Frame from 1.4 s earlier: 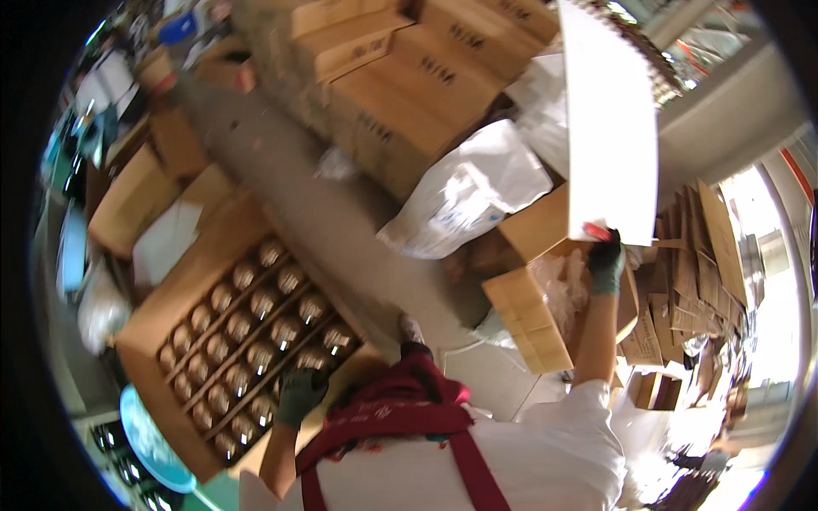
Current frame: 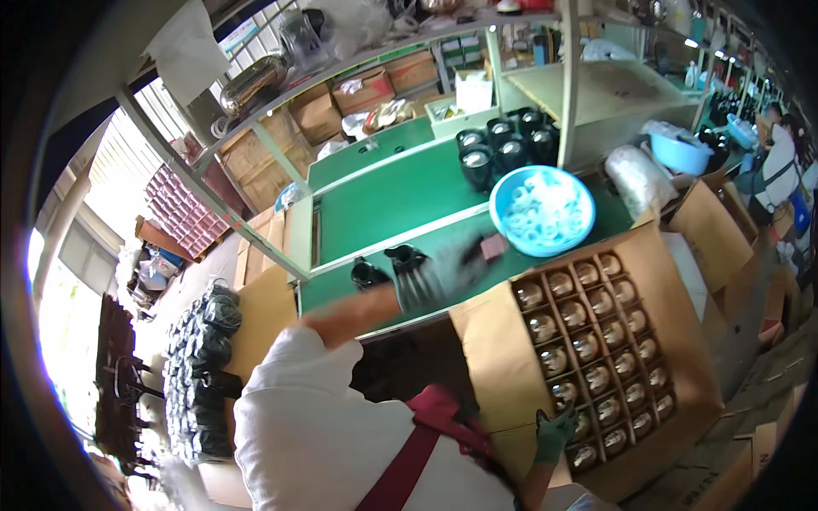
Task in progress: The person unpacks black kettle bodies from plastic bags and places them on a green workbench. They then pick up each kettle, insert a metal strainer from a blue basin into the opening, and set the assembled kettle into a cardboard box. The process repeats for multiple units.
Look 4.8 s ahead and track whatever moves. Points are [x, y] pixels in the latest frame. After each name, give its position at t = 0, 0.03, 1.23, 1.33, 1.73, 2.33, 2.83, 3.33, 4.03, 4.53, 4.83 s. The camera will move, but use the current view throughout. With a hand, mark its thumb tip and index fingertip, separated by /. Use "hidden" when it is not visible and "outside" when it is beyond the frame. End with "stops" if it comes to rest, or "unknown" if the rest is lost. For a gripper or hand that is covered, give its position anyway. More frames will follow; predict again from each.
small red cutter: [493, 247] [462, 206] hidden hidden hidden hidden hidden hidden hidden hidden hidden
black kettle body: [406, 261] [406, 261] [406, 261] [406, 261] [406, 261] [406, 261] [406, 261] [406, 261] [407, 269] [437, 227] [435, 223]
silver flask liner: hidden hidden hidden hidden [581, 304] [518, 225] [487, 206] [491, 217] [472, 233] hidden hidden
translucent white ring: hidden hidden hidden hidden hidden [497, 200] [466, 190] [462, 185] [454, 228] hidden hidden
left hand: [488, 261]/[492, 245] [462, 225]/[466, 208] [489, 205]/[497, 195] [503, 236]/[505, 229] [514, 241]/[514, 237] [487, 201]/[493, 191] [457, 197]/[458, 191] [452, 199]/[457, 171] [397, 262]/[406, 250] [402, 221]/[413, 216] [398, 220]/[414, 200]
right hand: [539, 411]/[576, 401] [535, 412]/[572, 400] [552, 331]/[581, 322] [556, 329]/[582, 324] [572, 317]/[605, 326] [523, 248]/[561, 236] [480, 237]/[527, 207] [482, 244]/[532, 220] [508, 244]/[496, 240] [473, 242]/[478, 231] [467, 241]/[472, 223]

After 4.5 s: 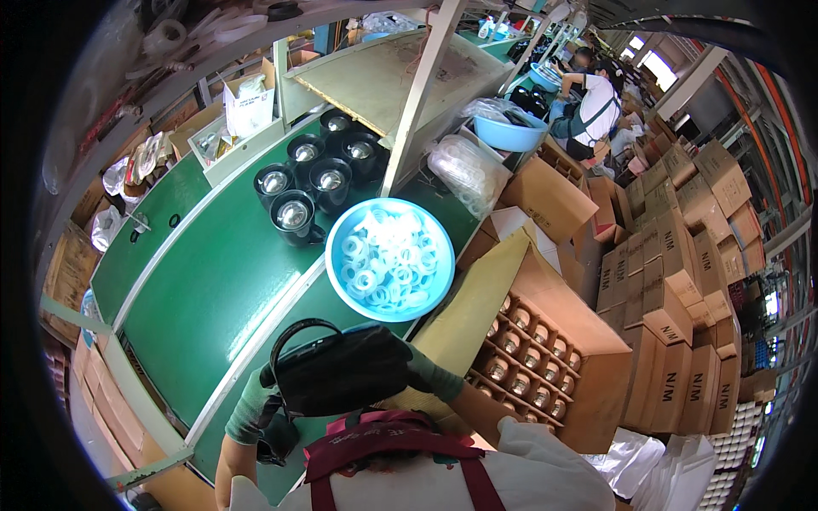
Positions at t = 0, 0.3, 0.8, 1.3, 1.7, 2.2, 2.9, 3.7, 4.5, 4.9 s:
black kettle body: [340, 370] [336, 368] [236, 309] [243, 220] [257, 224] stops
black kettle body: [276, 438] [276, 438] [276, 438] [271, 434] [305, 340] [296, 335] stops
left hand: [296, 388]/[295, 364] [297, 396]/[288, 350] [246, 386]/[235, 372] [267, 442]/[257, 427] [284, 344]/[268, 331] [389, 297]/[378, 286] [389, 281]/[383, 281] [400, 301]/[394, 291] [390, 272]/[389, 261] [405, 269]/[404, 250]
right hand: [389, 364]/[372, 335] [372, 357]/[355, 324] [260, 305]/[247, 280] [246, 272]/[237, 248] [514, 277]/[520, 263] [482, 372]/[508, 359] [471, 373]/[504, 361] [473, 374]/[504, 362] [507, 335]/[518, 326] [405, 288]/[416, 264]

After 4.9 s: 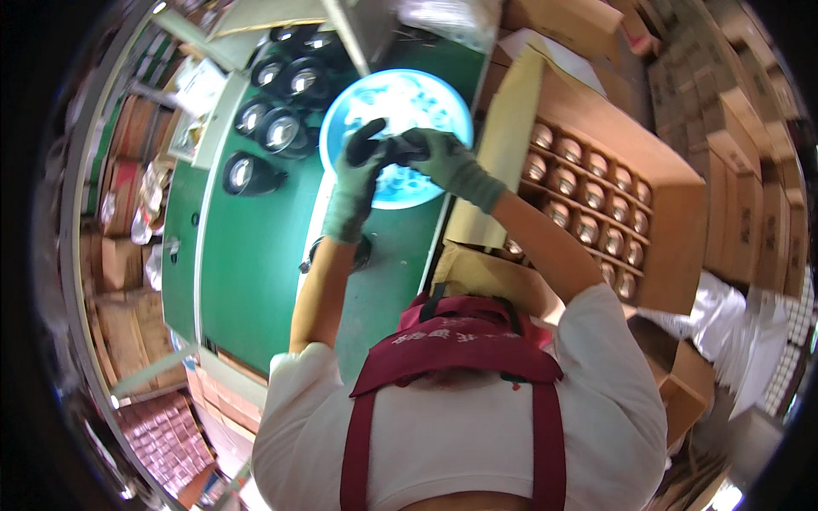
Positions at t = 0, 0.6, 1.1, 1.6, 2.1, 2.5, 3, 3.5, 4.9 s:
black kettle body: [337, 253] [337, 253] [337, 253] [337, 253] [337, 253] [337, 253] [341, 260] [329, 271] [262, 180]
silver flask liner: hidden hidden [546, 216] [570, 208] [478, 227] [440, 223] [407, 215] [383, 222] [264, 181]
translucent white ring: [391, 147] [355, 171] [394, 197] [424, 203] [395, 251] [396, 219] [372, 206] hidden hidden
left hand: [388, 146]/[383, 125] [349, 180]/[343, 163] [386, 197]/[381, 180] [406, 201]/[410, 178] [383, 249]/[384, 208] [346, 262]/[343, 226] [328, 256]/[326, 233] [280, 291]/[287, 269] [238, 175]/[239, 177]
right hand: [402, 166]/[403, 134] [426, 141]/[446, 102] [530, 227]/[559, 201] [579, 232]/[590, 204] [512, 248]/[510, 202] [479, 253]/[477, 229] [447, 212]/[413, 186] [393, 236]/[378, 196] [302, 196]/[277, 176]

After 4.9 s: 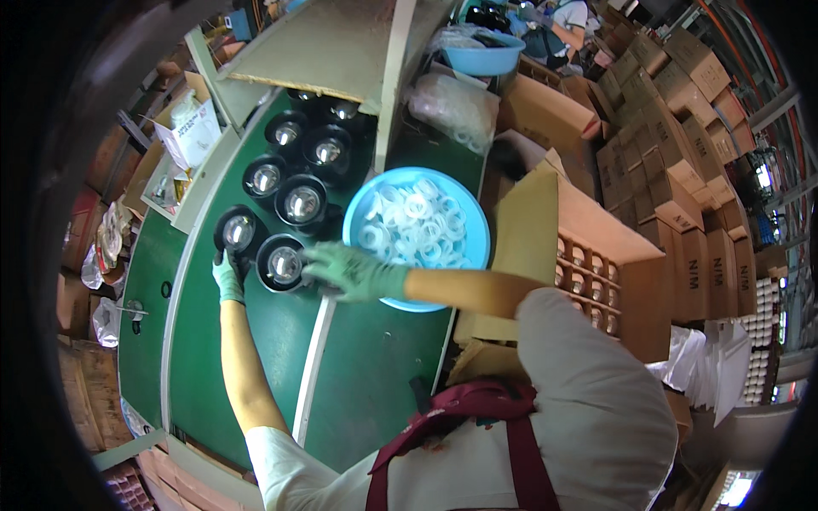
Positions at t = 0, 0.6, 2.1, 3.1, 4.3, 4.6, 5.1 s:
black kettle body: [507, 158] [507, 158] [539, 229] [363, 361] stops
silver flask liner: hidden hidden hidden [562, 270] [497, 350] [488, 355] [487, 342]
translucent white ring: hidden hidden hidden hidden [445, 371] [441, 373] [457, 327]
left hand: [229, 245]/[228, 247] [537, 277]/[539, 228] [532, 258]/[505, 206] [413, 280]/[412, 263] [458, 384]/[416, 360] [445, 384]/[423, 353] [344, 363]/[331, 353]
right hand: [331, 289]/[307, 263] [577, 176]/[593, 171] [614, 254]/[611, 231] [553, 282]/[575, 261] [512, 370]/[533, 314] [511, 368]/[515, 323] [510, 346]/[493, 333]

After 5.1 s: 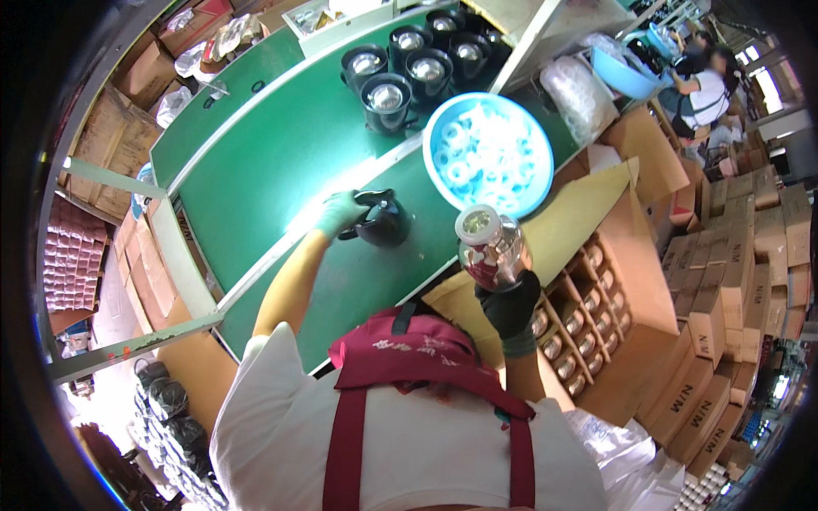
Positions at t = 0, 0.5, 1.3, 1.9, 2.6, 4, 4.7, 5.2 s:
black kettle body: [381, 220] [401, 250] [302, 126] [328, 110] stops
silver flask liner: [493, 250] [410, 188] [296, 110] [317, 97] hidden hidden hidden hidden
large cardboard sheet: [198, 370] [198, 370] [198, 370] [198, 370] [277, 485] [293, 504] [316, 510] outside
black kettle body: hidden hidden [229, 470] [229, 470] [229, 470] [269, 505] outside outside
batch of bagged black kettles: [173, 428] [173, 428] [173, 428] [173, 428] [173, 428] [217, 499] [228, 486] [233, 482]
left hand: [362, 207]/[357, 196] [350, 250]/[361, 226] [278, 257]/[279, 258] [316, 364]/[316, 363] [372, 458]/[374, 443] [394, 458]/[385, 453] [411, 505]/[412, 498] [426, 505]/[427, 501]
right hand: [510, 271]/[502, 255] [452, 262]/[447, 224] [313, 147]/[307, 123] [346, 227]/[333, 218] [384, 363]/[383, 359] [319, 423]/[317, 425] [311, 413]/[309, 392] [340, 436]/[342, 428]

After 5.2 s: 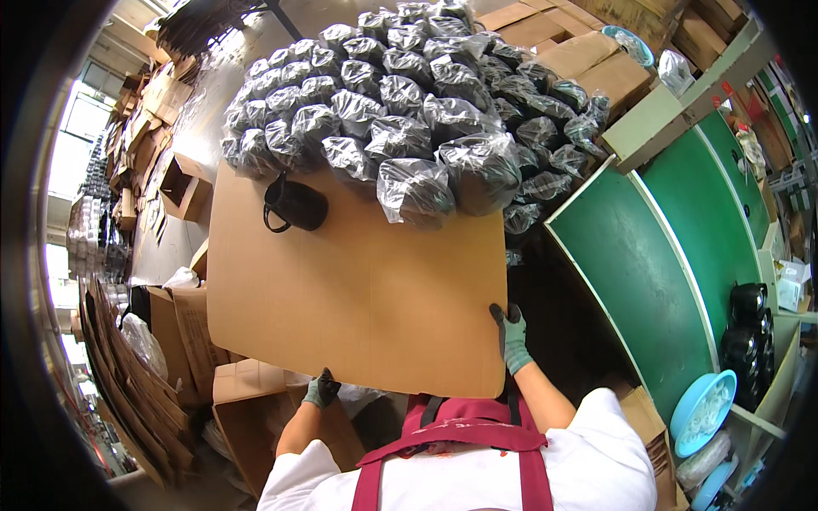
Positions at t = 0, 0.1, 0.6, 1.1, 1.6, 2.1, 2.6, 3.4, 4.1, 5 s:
large cardboard sheet: [358, 262] [361, 264] [360, 275] [346, 261] [323, 255] stops
black kettle body: [297, 204] [299, 205] [303, 196] [324, 168] stops
batch of bagged black kettles: [377, 109] [379, 111] [402, 116] [446, 144] [447, 155] stops
bunch of clear plastic bags: hidden hidden hidden hidden hidden [390, 253] [389, 267] [379, 218] [395, 214] [431, 150]
bunch of clear plastic bags: hidden hidden hidden hidden hidden [525, 183] [545, 172] [511, 185] [507, 163] [479, 125]
left hand: [327, 369]/[333, 371] [331, 368]/[339, 368] [315, 360]/[313, 357] [279, 313]/[282, 312] [437, 318]/[427, 279] [450, 291]/[453, 267] [364, 259]/[354, 244] [375, 191]/[369, 178] [416, 213]/[418, 193] [444, 137]/[422, 124]
right hand: [493, 306]/[496, 305] [494, 317]/[498, 315] [487, 348]/[491, 346] [420, 377]/[421, 369] [532, 300]/[534, 290] [525, 195]/[538, 167] [549, 154]/[551, 135] [495, 166]/[476, 160] [511, 130]/[503, 118] [584, 96]/[591, 84]

